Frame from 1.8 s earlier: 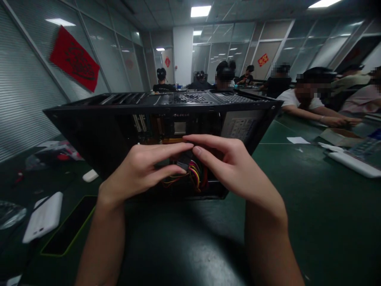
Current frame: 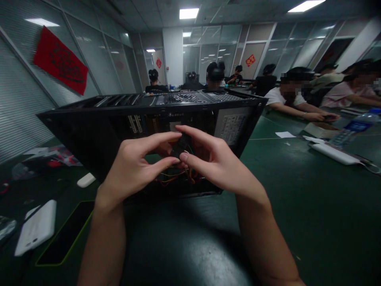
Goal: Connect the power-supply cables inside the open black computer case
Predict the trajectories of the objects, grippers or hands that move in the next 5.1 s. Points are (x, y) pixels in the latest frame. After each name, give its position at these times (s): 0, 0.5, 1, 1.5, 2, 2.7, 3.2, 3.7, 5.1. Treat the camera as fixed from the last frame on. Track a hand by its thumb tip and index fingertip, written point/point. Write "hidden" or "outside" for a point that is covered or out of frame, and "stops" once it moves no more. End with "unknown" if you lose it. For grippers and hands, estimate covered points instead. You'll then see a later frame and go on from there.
black main power connector with multicolored wires: (182, 151) (185, 153) (181, 158) (181, 159) (186, 157) (184, 150) (181, 144) (174, 148) (172, 153)
left hand: (178, 160)/(178, 135) (184, 163)/(185, 137) (182, 167)/(188, 143) (187, 173)/(187, 147) (190, 173)/(192, 148) (184, 162)/(178, 137) (175, 146)/(172, 139) (166, 140)/(166, 134) (164, 143)/(167, 143)
right hand: (181, 156)/(174, 127) (185, 159)/(176, 130) (185, 166)/(174, 130) (187, 172)/(175, 136) (190, 165)/(180, 135) (186, 148)/(176, 132) (193, 149)/(174, 129) (182, 149)/(176, 145) (180, 151)/(177, 151)

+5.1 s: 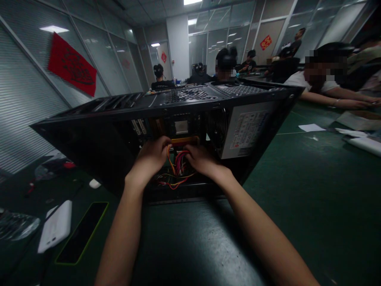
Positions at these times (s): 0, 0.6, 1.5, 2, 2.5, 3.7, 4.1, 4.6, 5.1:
left hand: (169, 146)/(172, 145) (180, 156)/(181, 163) (172, 147)/(178, 141) (175, 158)/(183, 157) (177, 157)/(180, 151) (176, 157)/(175, 156) (176, 157)/(175, 153) (176, 157)/(176, 156) (177, 158)/(177, 156)
right hand: (187, 154)/(184, 154) (193, 150)/(193, 149) (190, 146)/(183, 142) (187, 155)/(183, 156) (188, 157)/(186, 153) (189, 162)/(185, 157) stops

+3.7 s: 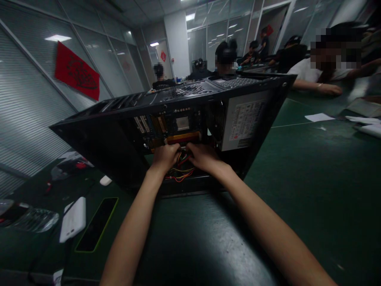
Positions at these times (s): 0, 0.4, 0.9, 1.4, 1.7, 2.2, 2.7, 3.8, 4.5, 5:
left hand: (178, 153)/(177, 151) (178, 152)/(178, 149) (178, 152)/(178, 151) (179, 153)/(179, 152) (179, 149)/(180, 148) (186, 157)/(178, 166) (187, 158)/(180, 166) (186, 160)/(182, 165) stops
right hand: (191, 156)/(187, 152) (190, 156)/(186, 152) (191, 155)/(185, 152) (192, 155)/(186, 152) (190, 149)/(186, 147) (192, 152)/(186, 148) stops

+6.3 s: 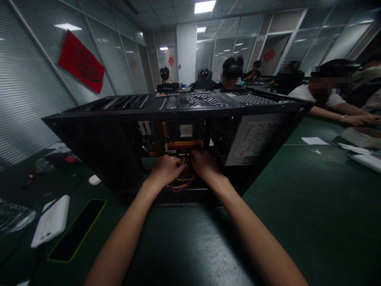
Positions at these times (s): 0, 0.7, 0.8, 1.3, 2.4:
black main power connector with multicolored wires: (186, 161) (188, 162) (187, 162) (188, 162) (185, 169)
left hand: (185, 165)/(182, 168) (184, 166)/(181, 164) (184, 166)/(182, 161) (183, 165)/(183, 162) (153, 189)/(158, 186)
right hand: (193, 156)/(190, 159) (195, 157)/(194, 159) (195, 157)/(194, 159) (195, 157)/(193, 159) (206, 200)/(205, 183)

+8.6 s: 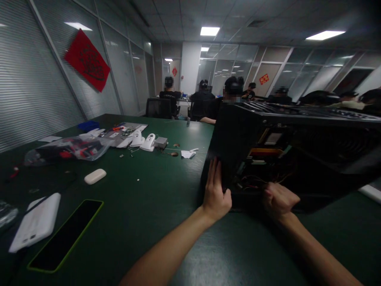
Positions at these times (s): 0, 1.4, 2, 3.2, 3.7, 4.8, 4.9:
open black computer case: (285, 157) hidden (203, 163) stops
red and yellow cable with white Molex plugs: hidden (180, 183) (186, 163) (186, 159) (185, 188) (174, 185) (176, 192)
yellow and black cable with small white plug: hidden hidden hidden (189, 142) (185, 143) (185, 154) (188, 162)
right hand: (264, 191)/(266, 196) (180, 199)/(184, 190) (207, 150)/(208, 167) (210, 154)/(206, 154) (196, 167)/(194, 165) (195, 189)/(190, 181) (198, 194)/(197, 190)

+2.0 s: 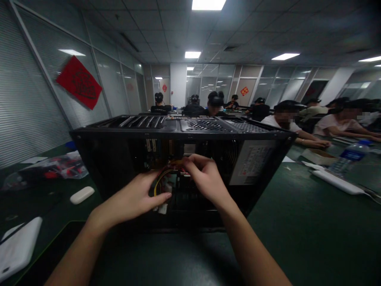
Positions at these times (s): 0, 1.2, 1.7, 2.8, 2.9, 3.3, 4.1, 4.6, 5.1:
red and yellow cable with white Molex plugs: (168, 172) (169, 169) (171, 197) (161, 196) (163, 202) (168, 179) (203, 179) (174, 244) (186, 249)
yellow and black cable with small white plug: hidden (169, 154) (165, 155) (167, 165) (170, 171) (163, 154) (155, 152) (157, 158) (180, 166)
left hand: (169, 192)/(172, 175) (157, 156)/(161, 155) (153, 153)/(158, 156) (159, 163)/(164, 162) (163, 167)/(165, 168) (156, 157)/(159, 155) (147, 152)/(153, 144) (145, 159)/(153, 135) (175, 183)/(176, 159)
right hand: (182, 159)/(185, 174) (186, 163)/(185, 163) (178, 176)/(177, 174) (179, 196)/(175, 190) (181, 201)/(181, 197) (184, 166)/(178, 161) (236, 159)/(234, 149) (220, 285)/(202, 253) (161, 201)/(167, 208)

